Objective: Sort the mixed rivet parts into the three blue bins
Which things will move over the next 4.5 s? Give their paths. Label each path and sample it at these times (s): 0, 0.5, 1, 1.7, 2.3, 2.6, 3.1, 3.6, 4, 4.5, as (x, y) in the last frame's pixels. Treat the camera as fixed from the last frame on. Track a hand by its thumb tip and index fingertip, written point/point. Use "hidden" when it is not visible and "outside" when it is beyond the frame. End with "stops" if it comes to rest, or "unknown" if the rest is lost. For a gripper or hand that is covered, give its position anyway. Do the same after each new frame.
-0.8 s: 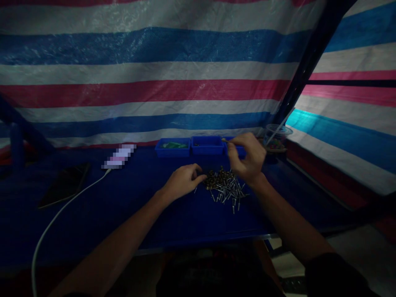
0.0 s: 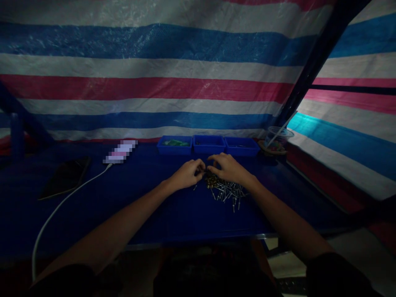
silver rivet pin: (204, 170) (213, 154) hidden hidden hidden hidden hidden hidden hidden hidden
brass rivet sleeve: hidden hidden hidden (206, 165) (228, 149) (237, 143) hidden hidden hidden hidden
brass rivet sleeve: hidden hidden hidden hidden hidden hidden hidden (207, 165) (204, 163) (274, 146)
left hand: (203, 174)/(205, 171) (209, 162)/(208, 160) (205, 181)/(205, 179) (207, 167)/(207, 168) (204, 167)/(204, 167) (206, 177)/(206, 175) (205, 176)/(209, 173) (205, 169)/(205, 169) (202, 163)/(202, 167) (207, 175)/(210, 173)
right hand: (209, 168)/(207, 161) (216, 156)/(215, 156) (228, 144)/(233, 137) (210, 167)/(207, 164) unknown

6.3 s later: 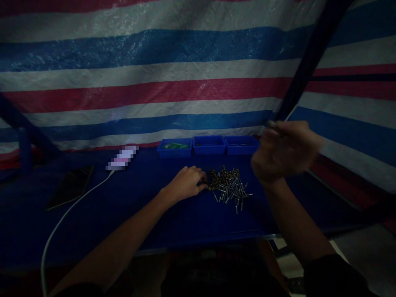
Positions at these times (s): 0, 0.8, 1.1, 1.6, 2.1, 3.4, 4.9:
brass rivet sleeve: hidden (219, 152) (229, 125) hidden hidden hidden hidden
brass rivet sleeve: hidden hidden hidden (204, 164) (253, 131) (234, 123) hidden
left hand: (207, 187)/(205, 184) (205, 172)/(206, 168) (207, 183)/(209, 182) (205, 164)/(201, 159) (210, 189)/(211, 189) (210, 188)/(210, 186) (200, 161)/(201, 163)
right hand: (245, 133)/(243, 118) (224, 159)/(220, 155) (233, 138)/(235, 126) (205, 171)/(201, 165) (247, 140)/(248, 122) (230, 134)/(233, 125) (201, 169)/(202, 167)

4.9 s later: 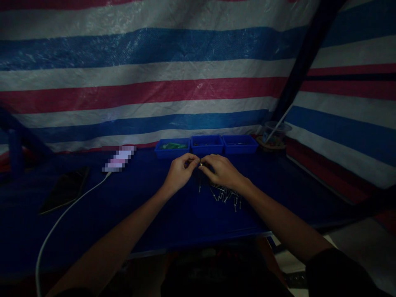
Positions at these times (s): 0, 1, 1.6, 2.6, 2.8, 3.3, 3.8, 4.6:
brass rivet sleeve: hidden hidden hidden (207, 163) (222, 145) (225, 142) (221, 146) hidden
left hand: (199, 160)/(200, 162) (215, 185)/(216, 185) (213, 182)/(214, 180) (205, 164)/(207, 163) (209, 171)/(211, 167) (217, 184)/(218, 184) (221, 187)/(222, 184) (207, 164)/(207, 166)
right hand: (200, 168)/(201, 166) (226, 146)/(233, 145) (217, 158)/(216, 153) (209, 166)/(208, 166) (225, 149)/(222, 147) (228, 143)/(222, 141) (224, 153)/(218, 150) (208, 157)/(206, 160)

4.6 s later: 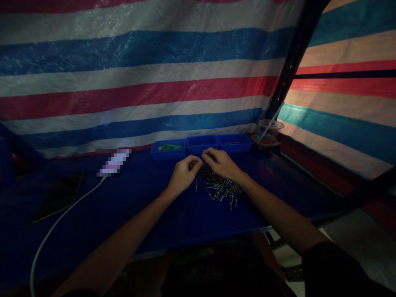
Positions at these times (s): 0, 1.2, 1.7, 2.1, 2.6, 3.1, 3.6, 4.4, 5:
brass rivet sleeve: hidden hidden (197, 166) (254, 135) hidden hidden hidden hidden hidden
brass rivet sleeve: hidden hidden hidden hidden hidden hidden hidden (201, 176) (198, 160)
left hand: (202, 164)/(202, 166) (209, 181)/(210, 178) (199, 162)/(196, 156) (207, 175)/(209, 174) (208, 173)/(210, 172) (208, 177)/(208, 175) (201, 162)/(202, 163) (204, 176)/(206, 175) (197, 159)/(197, 158)
right hand: (202, 158)/(201, 160) (204, 161)/(203, 154) (198, 168)/(195, 165) (238, 135)/(245, 125) (210, 162)/(210, 157) (209, 166)/(207, 163) (205, 165)/(203, 163) (219, 138)/(224, 124) (198, 164)/(199, 163)

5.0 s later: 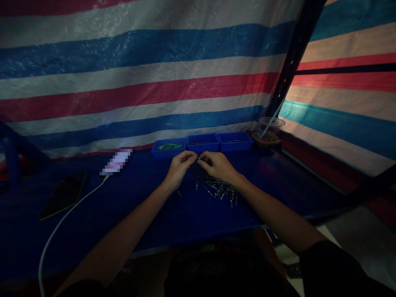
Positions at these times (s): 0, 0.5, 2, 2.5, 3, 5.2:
brass rivet sleeve: (197, 158) (228, 137) hidden hidden hidden hidden
left hand: (196, 157)/(197, 156) (195, 175)/(196, 164) (200, 177)/(199, 175) (195, 161)/(198, 168) (203, 172)/(207, 169) (199, 169)/(199, 170)
right hand: (198, 162)/(199, 162) (222, 141)/(220, 134) (228, 135)/(223, 127) (200, 166)/(199, 164) unknown

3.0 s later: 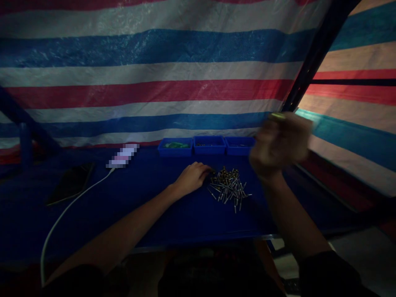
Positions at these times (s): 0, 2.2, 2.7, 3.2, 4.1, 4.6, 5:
silver rivet pin: hidden (204, 172) (203, 174) (218, 140) hidden hidden hidden
silver rivet pin: hidden hidden hidden hidden hidden (210, 168) (222, 144)
left hand: (208, 174)/(212, 172) (205, 170)/(205, 171) (202, 171)/(203, 173) (216, 139)/(213, 148) (209, 168)/(211, 171) (206, 170)/(206, 170) (207, 169)/(207, 170)

